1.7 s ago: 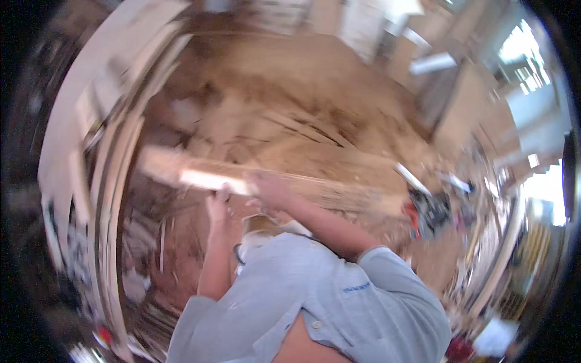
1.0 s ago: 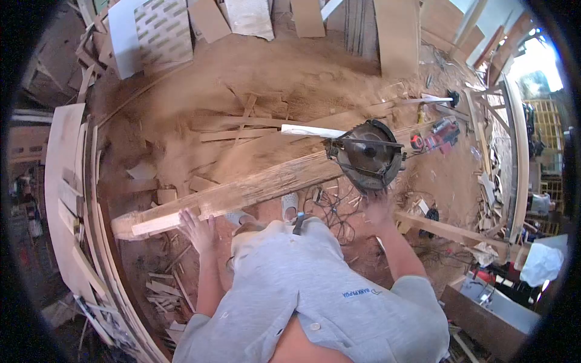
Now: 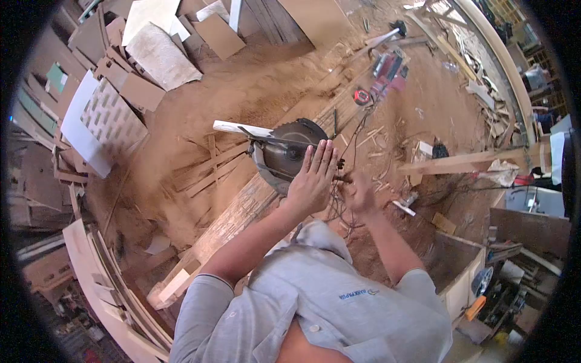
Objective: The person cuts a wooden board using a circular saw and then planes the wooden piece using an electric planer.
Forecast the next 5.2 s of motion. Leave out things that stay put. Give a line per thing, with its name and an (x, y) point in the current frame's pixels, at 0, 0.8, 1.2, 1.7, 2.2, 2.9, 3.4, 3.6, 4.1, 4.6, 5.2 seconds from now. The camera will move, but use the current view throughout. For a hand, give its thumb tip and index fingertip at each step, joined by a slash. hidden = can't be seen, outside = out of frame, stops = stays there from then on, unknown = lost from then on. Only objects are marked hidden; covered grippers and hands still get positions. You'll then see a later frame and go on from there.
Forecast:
red and grey circular saw: (292, 156) (324, 138) (327, 136) (331, 127) (325, 123) (287, 135) (217, 179) (221, 192) (199, 216) (145, 344) (153, 329)
left hand: (328, 184)/(332, 149) (327, 179)/(329, 156) (326, 183)/(330, 165) (323, 187)/(329, 166) (323, 187)/(331, 164) (322, 188)/(330, 165) (324, 207)/(331, 168) (319, 204)/(319, 172) (207, 257)/(204, 251) (204, 297)/(203, 290) (208, 294)/(207, 291)
right hand: (339, 190)/(341, 175) (343, 169)/(338, 170) (344, 178)/(343, 167) (342, 179)/(346, 164) (343, 162)/(344, 159) (340, 176)/(343, 169) (309, 211)/(307, 198) (305, 196)/(298, 183) (244, 193)/(237, 185) (200, 300)/(197, 288) (196, 297)/(197, 288)

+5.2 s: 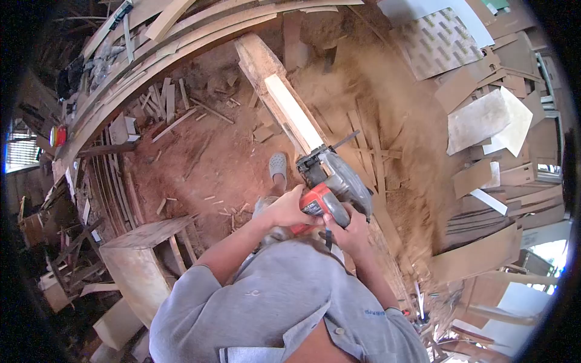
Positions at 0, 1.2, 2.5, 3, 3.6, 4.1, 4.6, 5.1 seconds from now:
red and grey circular saw: (329, 189) (327, 185) (316, 166) (313, 159) (310, 152) (308, 146) (306, 139) (304, 138)
left hand: (318, 218)/(304, 193) (314, 215)/(304, 200) (303, 199)/(294, 183) (298, 192)/(294, 177) (292, 185)/(290, 170) (289, 178)/(284, 166) (286, 172)/(283, 160) (283, 168)/(282, 158)
right hand: (327, 216)/(332, 210) (324, 211)/(330, 207) (313, 193)/(316, 188) (309, 186)/(313, 182) (304, 178)/(309, 171) (301, 171)/(306, 166) (296, 165)/(301, 158) (295, 161)/(299, 155)

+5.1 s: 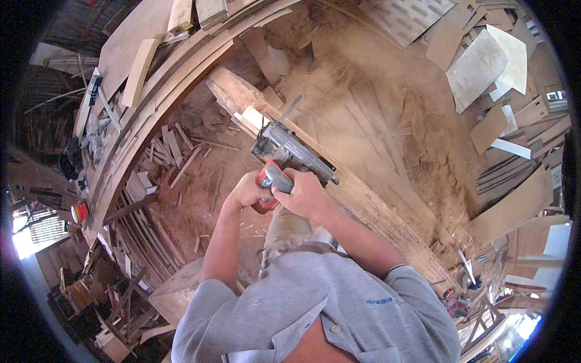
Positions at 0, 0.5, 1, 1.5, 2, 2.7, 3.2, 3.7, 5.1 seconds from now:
red and grey circular saw: (284, 161) (286, 163) (290, 160) (284, 157) (277, 150) (273, 141) (267, 138) (263, 132) (238, 118)
short pale wooden board: (254, 117) (250, 112) (263, 117) (257, 113) (315, 161) stops
left hand: (275, 194)/(274, 183) (283, 122)/(268, 125) (281, 121)/(261, 129) (270, 116)/(254, 126) (268, 189)/(259, 155) (248, 142)/(257, 145) (237, 141)/(246, 144) (233, 140)/(241, 142) (209, 127)/(218, 121)
right hand: (275, 189)/(281, 180) (277, 192)/(282, 180) (274, 192)/(280, 178) (268, 187)/(274, 176) (260, 179)/(267, 169) (253, 170)/(257, 159) (246, 166)/(255, 159) (241, 160)/(249, 154) (226, 157)/(230, 139)

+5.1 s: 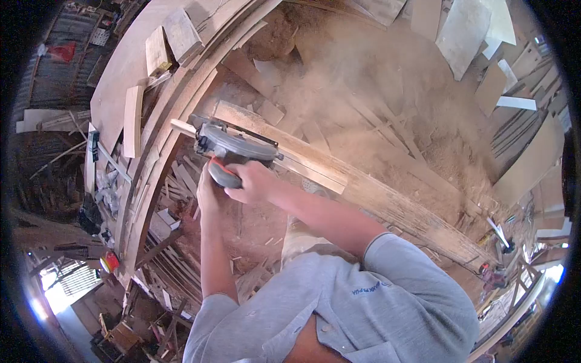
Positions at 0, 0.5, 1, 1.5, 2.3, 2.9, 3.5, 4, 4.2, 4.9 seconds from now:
red and grey circular saw: (231, 152) (310, 194) (459, 252) (463, 258) (427, 236) (386, 240) (370, 218) (366, 214) (365, 214) (359, 209)
short pale wooden board: (304, 168) (305, 168) (306, 168) (314, 172) (295, 159) (285, 155) stops
left hand: (207, 167)/(214, 158) (302, 237)/(276, 199) (311, 177)/(309, 158) (327, 169)/(292, 155) (297, 148)/(278, 152) (313, 202)/(297, 191) (371, 251)/(350, 218) (368, 250)/(347, 216) (366, 249)/(346, 213) (361, 245)/(338, 210)
right hand: (229, 192)/(229, 174) (324, 243)/(318, 218) (449, 269)/(453, 257) (456, 274)/(458, 269) (429, 272)/(429, 253) (393, 272)/(388, 250) (372, 253)/(370, 238) (369, 256)/(366, 238) (367, 255)/(364, 236) (360, 252)/(359, 233)

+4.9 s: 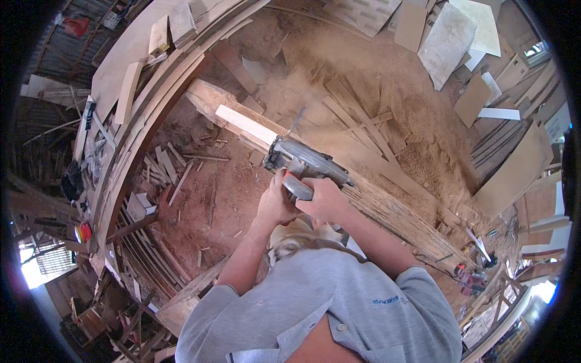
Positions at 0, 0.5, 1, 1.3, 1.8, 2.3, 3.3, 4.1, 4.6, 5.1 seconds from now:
red and grey circular saw: (301, 165) (293, 158) (284, 151) (278, 147) (268, 143) (259, 139) (249, 130) (233, 123) (229, 126) (225, 120)
left hand: (306, 207)/(284, 168) (295, 200)/(276, 163) (287, 195)/(267, 157) (281, 191)/(261, 155) (271, 186)/(251, 147) (256, 178)/(246, 149) (237, 159)/(233, 144) (212, 133)/(218, 137) (212, 139)/(217, 140) (217, 143)/(216, 130)
right hand: (298, 203)/(300, 187) (289, 197)/(290, 183) (279, 190)/(279, 175) (271, 183)/(273, 172) (257, 175)/(260, 164) (246, 165)/(250, 159) (228, 154)/(238, 153) (212, 145)/(219, 142) (206, 139)/(215, 135) (203, 138)/(213, 135)

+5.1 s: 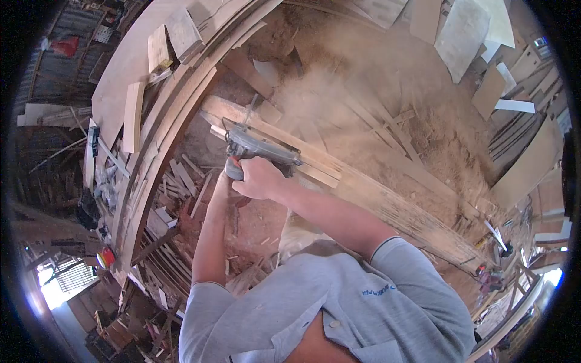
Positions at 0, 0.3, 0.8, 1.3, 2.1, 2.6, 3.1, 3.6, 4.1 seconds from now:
red and grey circular saw: (257, 153) (247, 146) (209, 142) (397, 246) (473, 280) (445, 277) (440, 278) (444, 274) (445, 267)
short pale wooden board: (317, 171) (317, 171) (317, 171) (317, 171) (276, 139) (281, 137) (285, 138) (282, 134) (279, 134)
left hand: (250, 177)/(246, 162) (239, 169)/(236, 157) (224, 174)/(205, 150) (329, 223)/(314, 178) (340, 192)/(333, 177) (336, 196)/(330, 185) (341, 191)/(331, 189) (341, 189)/(336, 170) (325, 185)/(330, 176)
right hand: (239, 183)/(248, 175) (229, 178)/(239, 171) (222, 191)/(223, 168) (336, 239)/(337, 213) (417, 249)/(428, 235) (401, 249)/(414, 235) (400, 252)/(412, 236) (400, 249)/(413, 233) (389, 257)/(405, 241)

